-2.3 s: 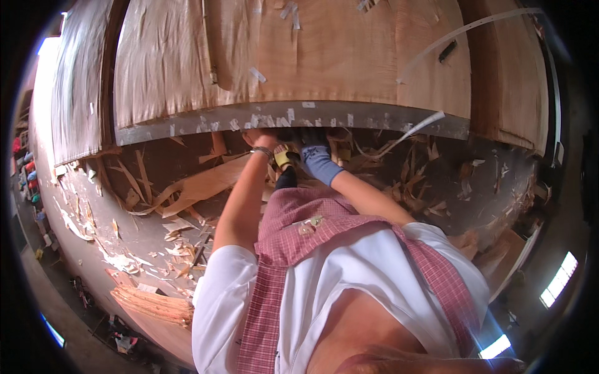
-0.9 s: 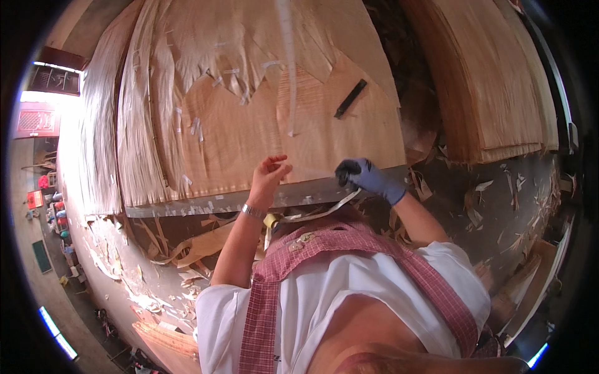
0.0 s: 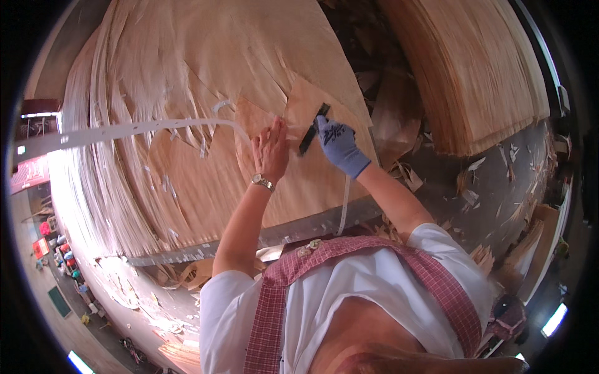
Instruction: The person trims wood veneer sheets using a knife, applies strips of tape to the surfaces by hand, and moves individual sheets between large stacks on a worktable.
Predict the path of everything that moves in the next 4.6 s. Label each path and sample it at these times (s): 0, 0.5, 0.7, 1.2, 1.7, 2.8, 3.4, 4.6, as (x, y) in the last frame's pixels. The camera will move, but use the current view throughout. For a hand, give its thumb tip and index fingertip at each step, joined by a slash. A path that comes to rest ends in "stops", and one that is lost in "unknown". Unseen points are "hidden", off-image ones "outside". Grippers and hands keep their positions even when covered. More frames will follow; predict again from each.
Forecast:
white perforated tape strip: (345, 201) (336, 170) (335, 171) (337, 163) (332, 183) (332, 197) (349, 183) (358, 186)
left hand: (284, 142)/(282, 122) (293, 115)/(284, 95) (301, 116)/(293, 97) (308, 94)/(304, 74) (239, 102)/(233, 90) (248, 147)/(241, 131) (330, 114)/(336, 98) (280, 195)/(282, 197)
right hand: (315, 128)/(317, 126) (302, 97)/(306, 100) (302, 98)/(307, 97) (306, 73)/(316, 67) (266, 88)/(267, 91) (300, 130)/(301, 130) (345, 107)/(350, 100) (327, 184)/(323, 182)

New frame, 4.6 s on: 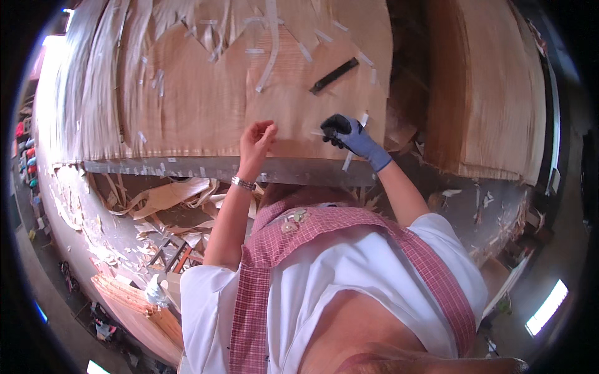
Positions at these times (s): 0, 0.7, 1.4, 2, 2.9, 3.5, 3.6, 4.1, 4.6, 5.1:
black utility knife: (334, 75) (334, 75) (334, 75) (334, 75) (334, 75) (334, 75) (334, 75) (334, 75) (336, 83) (162, 103)
bamboo stick: (118, 70) (118, 70) (118, 70) (118, 70) (118, 70) (118, 70) (118, 70) (118, 70) (118, 70) (117, 47)
white perforated tape strip: (353, 150) (365, 152) (395, 197) (300, 151) (300, 140) (304, 144) (293, 144) stops
left hand: (276, 125)/(276, 130) (353, 191)/(351, 187) (338, 151)/(332, 150) (234, 128)/(229, 133) (235, 136)/(233, 136) (272, 152)/(268, 136) (325, 173)/(327, 146) (255, 167)/(229, 142) (166, 121)/(150, 110) (125, 118)/(113, 111)
right hand: (328, 132)/(324, 129) (367, 113)/(365, 100) (361, 132)/(343, 120) (359, 162)/(353, 159) (366, 149)/(357, 139) (366, 160)/(359, 145) (360, 161)/(353, 146) (352, 127)/(345, 115) (338, 83)/(336, 77) (162, 109)/(159, 110)

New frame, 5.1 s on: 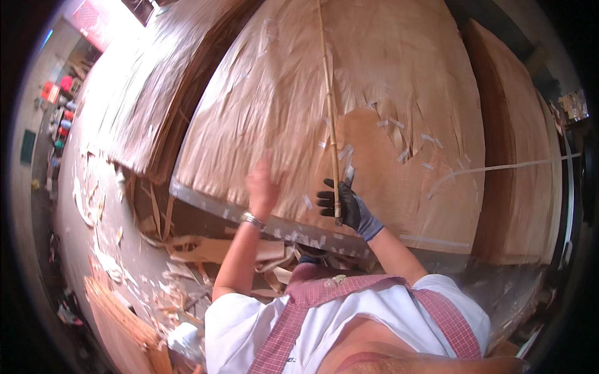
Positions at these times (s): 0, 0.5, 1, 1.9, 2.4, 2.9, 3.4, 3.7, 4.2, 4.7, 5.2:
black utility knife: (348, 180) (394, 214) (396, 199) (442, 201) (467, 202) (469, 207) (469, 210) (467, 207) stops
large patched veneer sheet: (346, 108) (359, 101) (353, 93) (385, 102) (397, 114) (401, 122) (405, 128) (398, 126) (398, 129) (395, 131) (399, 137)
bamboo stick: (329, 98) (379, 98) (400, 189) hidden hidden hidden hidden hidden hidden hidden hidden
wide veneer scrap: hidden hidden hidden (513, 196) (513, 196) (513, 196) (513, 196) (474, 165) (437, 143) (391, 127) (389, 158)
small veneer scrap: hidden hidden hidden hidden (490, 205) (490, 205) (490, 205) (454, 175) (428, 161) (424, 188) (422, 204)
left hand: (269, 172)/(257, 157) (208, 154)/(200, 151) (411, 140)/(403, 129) (482, 205)/(488, 194) (342, 153)/(348, 133) (374, 155)/(364, 142) (363, 134)/(354, 132) (372, 134)/(368, 128) (394, 148)/(378, 124) (366, 131)/(362, 129) (393, 203)/(393, 197)
right hand: (341, 184)/(328, 183) (379, 214)/(377, 212) (389, 203)/(385, 203) (412, 201)/(414, 197) (460, 205)/(453, 201) (463, 207)/(457, 203) (463, 208)/(457, 206) (463, 209)/(457, 206) (461, 207)/(454, 206) stops

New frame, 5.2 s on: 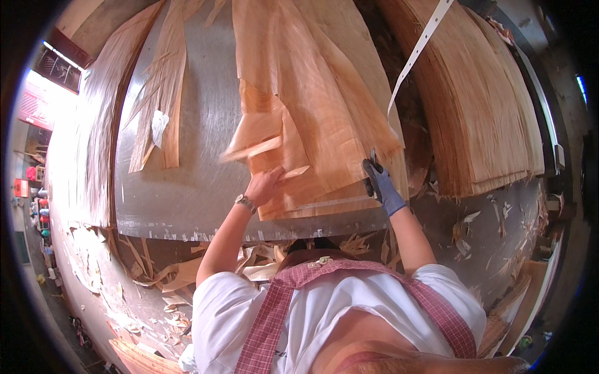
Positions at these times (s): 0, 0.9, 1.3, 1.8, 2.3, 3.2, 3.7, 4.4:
black utility knife: (374, 160) (407, 159) (482, 160) (536, 151) (545, 144) (537, 149) (525, 162) (522, 159)
large patched veneer sheet: (314, 108) (326, 83) (397, 79) (477, 82) (498, 85) (506, 102) (501, 103) (497, 109)
wide veneer scrap: (253, 138) (330, 97) stops
small veneer scrap: (294, 173) (336, 112) (336, 112) (336, 112) (336, 112) (336, 112) (336, 112) hidden
left hand: (278, 180)/(278, 174) (339, 182)/(346, 158) (321, 49)/(293, 34) (438, 190)/(443, 189) (454, 126)/(451, 130) (470, 151)/(469, 153) (467, 164)/(467, 167) (466, 170)/(469, 173)
right hand: (366, 162)/(363, 166) (398, 162)/(397, 175) (482, 166)/(477, 174) (534, 154)/(531, 158) (546, 141)/(543, 144) (536, 148)/(534, 151) (524, 161)/(523, 162) (521, 158)/(520, 157)

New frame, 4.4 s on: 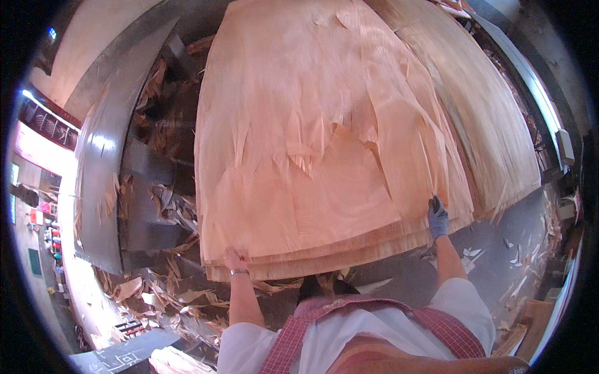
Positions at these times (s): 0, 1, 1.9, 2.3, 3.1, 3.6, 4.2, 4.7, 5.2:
black utility knife: (435, 203) (430, 211) (422, 219) (421, 222) (448, 267) (431, 242) (408, 212) stops
large patched veneer sheet: (314, 131) (302, 154) (318, 187) (320, 187) (333, 144) stops
bamboo stick: hidden hidden hidden hidden (452, 243) (495, 231) (399, 141) stops
left hand: (228, 248)/(230, 253) (228, 253)/(233, 255) (221, 258)/(224, 261) (220, 254)/(222, 256) (302, 242)/(295, 223) (288, 231)/(283, 218) (308, 169)/(296, 151) (303, 199)/(302, 197) (281, 251)/(283, 255)
right hand: (429, 203)/(433, 198) (426, 210)/(431, 201) (417, 219)/(423, 209) (417, 222)/(423, 214) (446, 266)/(449, 268) (484, 282)/(486, 282) (403, 210)/(408, 213) stops

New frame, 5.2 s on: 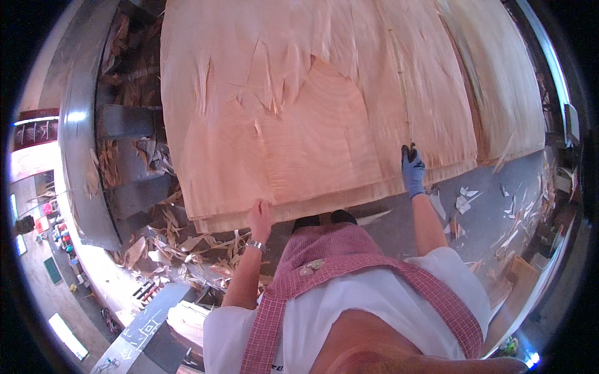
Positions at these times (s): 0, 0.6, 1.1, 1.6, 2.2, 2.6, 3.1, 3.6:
black utility knife: (412, 152) (305, 144) (299, 129) (304, 122) (387, 149) (319, 125) (163, 192) (119, 260)
bamboo stick: (401, 70) (371, 98) (371, 98) (371, 98) (363, 76) (244, 31) (90, 162) (91, 276)
left hand: (267, 197)/(270, 200) (271, 126)/(275, 125) (274, 122)/(285, 109) (275, 122)/(286, 110) (288, 196)/(281, 175) (249, 261)/(234, 248) (186, 275)/(177, 269) (127, 274)/(130, 269)
right hand: (403, 148)/(408, 149) (289, 145)/(292, 143) (286, 129)/(285, 132) (304, 137)/(311, 137) (382, 154)/(391, 146) (305, 126)/(310, 134) (157, 196)/(164, 194) (119, 266)/(123, 263)

